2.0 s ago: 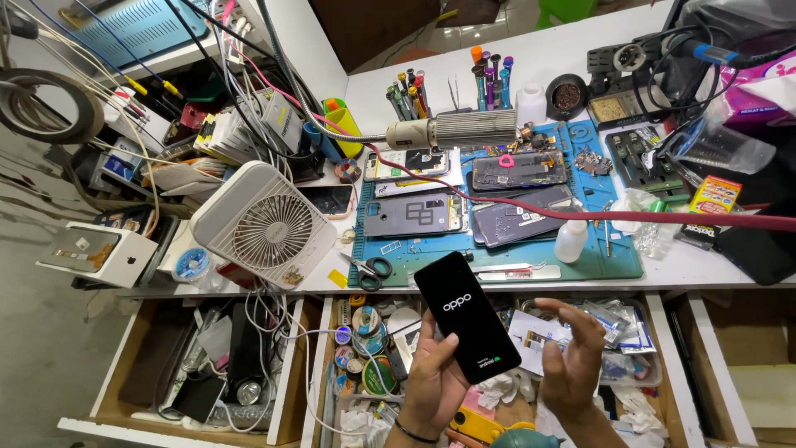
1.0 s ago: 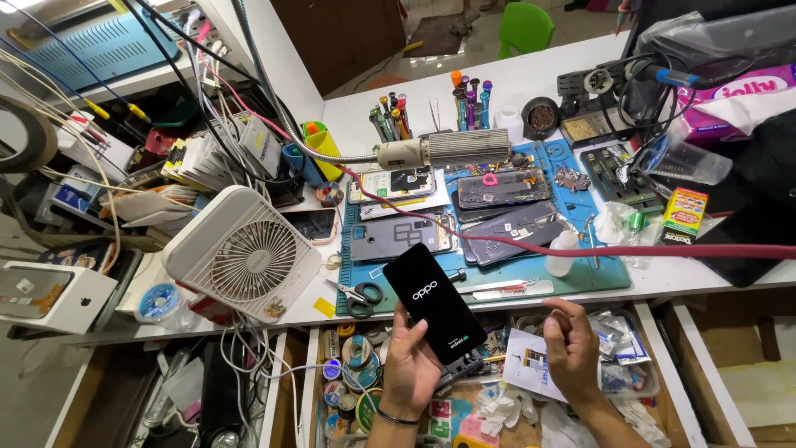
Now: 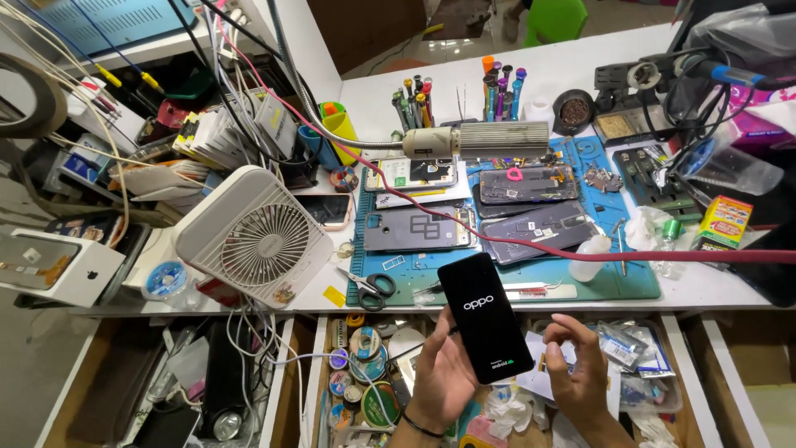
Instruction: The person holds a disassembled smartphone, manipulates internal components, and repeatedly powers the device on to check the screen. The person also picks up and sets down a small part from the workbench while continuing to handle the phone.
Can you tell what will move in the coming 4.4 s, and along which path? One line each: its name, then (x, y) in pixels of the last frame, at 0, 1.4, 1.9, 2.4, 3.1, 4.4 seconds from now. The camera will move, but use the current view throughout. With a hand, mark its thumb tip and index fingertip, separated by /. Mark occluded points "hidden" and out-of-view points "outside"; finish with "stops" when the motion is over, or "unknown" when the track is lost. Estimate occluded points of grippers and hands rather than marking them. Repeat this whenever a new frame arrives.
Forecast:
black Oppo smartphone with open back: (485, 317) (506, 329) (523, 341) (539, 343) stops
small metal SIM tray: (393, 263) (393, 263) (393, 263) (394, 264) (407, 231) (417, 224)
left hand: (445, 326)/(464, 297) (483, 363)/(492, 310) (502, 359)/(484, 305) (386, 267)/(384, 264) (404, 231)/(402, 235) (416, 259)/(406, 268)
right hand: (554, 347)/(558, 318) (495, 373)/(519, 313) (526, 367)/(511, 336) (573, 352)/(512, 341) (575, 359)/(508, 344) (579, 360)/(509, 343)

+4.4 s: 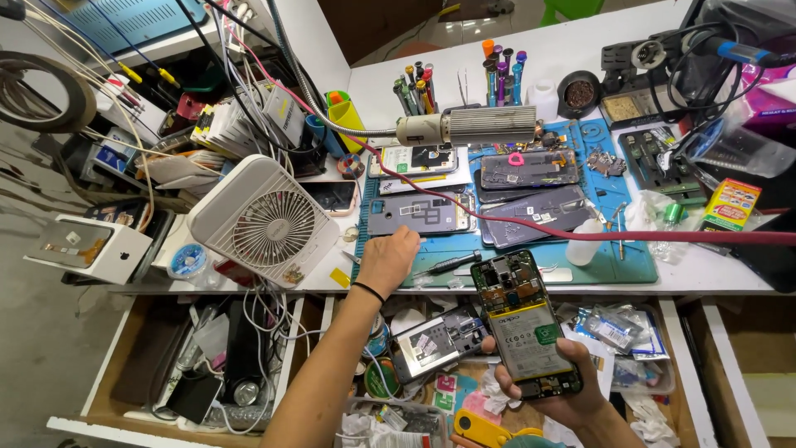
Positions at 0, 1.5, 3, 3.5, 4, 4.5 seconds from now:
left hand: (416, 243)/(406, 251) (397, 216)/(399, 215) (407, 246)/(398, 249) (418, 210)/(413, 220) (406, 218)/(406, 223) (402, 228)/(392, 234)

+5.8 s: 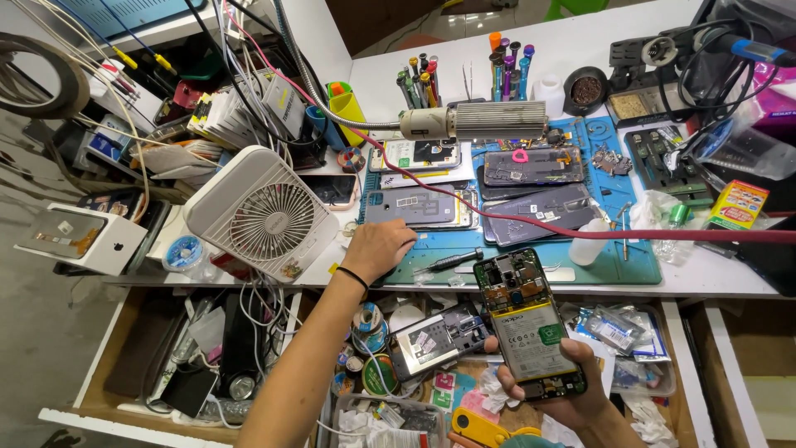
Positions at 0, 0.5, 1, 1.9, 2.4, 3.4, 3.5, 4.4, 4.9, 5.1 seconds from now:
left hand: (414, 242)/(410, 243) (413, 247)/(418, 239) (410, 242)/(407, 244) (395, 228)/(397, 240) (400, 203)/(401, 217) (410, 249)/(400, 253) (409, 249)/(398, 252) (394, 203)/(398, 215) (411, 250)/(405, 256) (396, 207)/(392, 222)

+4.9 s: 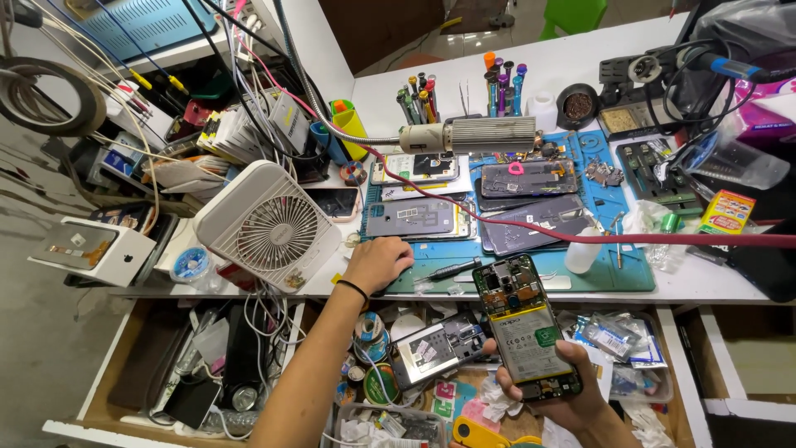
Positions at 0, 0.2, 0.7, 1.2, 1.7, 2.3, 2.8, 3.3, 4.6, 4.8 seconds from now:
left hand: (412, 259)/(405, 265) (396, 218)/(393, 232) (417, 251)/(422, 248) (423, 253)/(422, 252) (416, 238)/(412, 245) (413, 207)/(411, 217) (405, 223)/(399, 233) (425, 261)/(416, 266) (432, 259)/(420, 260) (411, 226)/(404, 239)

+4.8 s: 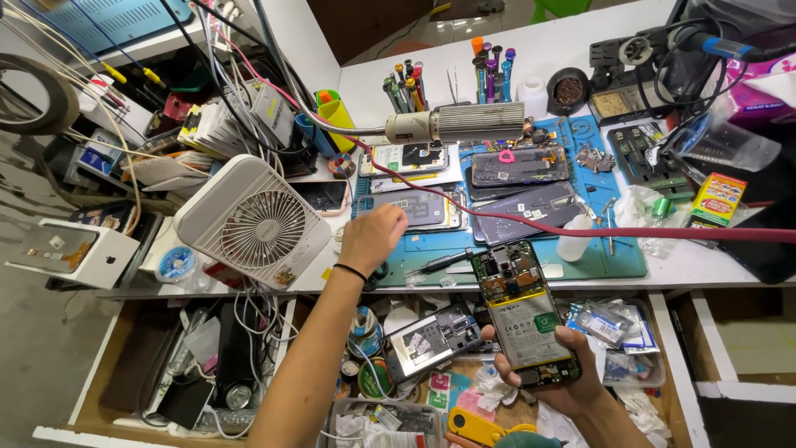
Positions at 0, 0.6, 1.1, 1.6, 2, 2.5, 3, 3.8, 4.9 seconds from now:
left hand: (404, 218)/(397, 232) (403, 258)/(403, 258) (403, 258)/(399, 263) (391, 211)/(387, 219) (399, 201)/(396, 211) (390, 229)/(381, 240) (401, 237)/(404, 250) (391, 245)/(392, 248) (421, 236)/(406, 246)

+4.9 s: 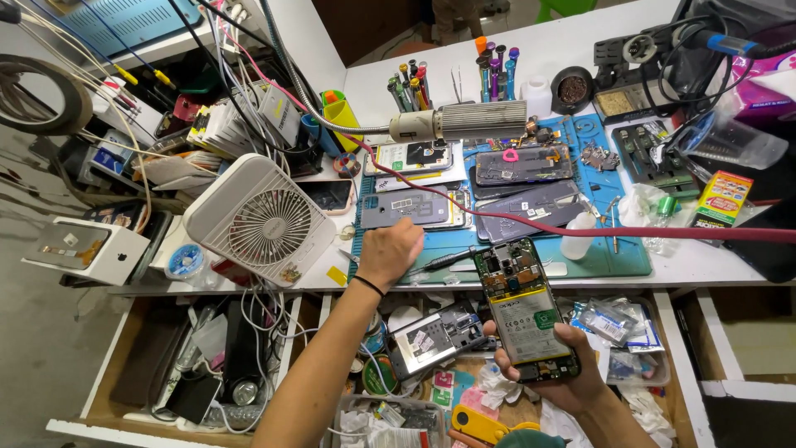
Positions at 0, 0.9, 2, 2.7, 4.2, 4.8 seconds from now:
black Oppo smartphone with open back: (526, 311) (514, 312) (497, 312) (482, 314) (446, 284) (426, 279)
left hand: (422, 236)/(406, 246) (497, 348)/(492, 307) (486, 333)/(470, 294) (458, 322)/(456, 291) (421, 294)/(413, 267) (392, 296)/(400, 264)
right hand: (557, 324)/(500, 305) (514, 340)/(507, 307) (484, 359)/(513, 292) (553, 335)/(544, 286) (566, 300)/(560, 275) (575, 302)/(567, 275)

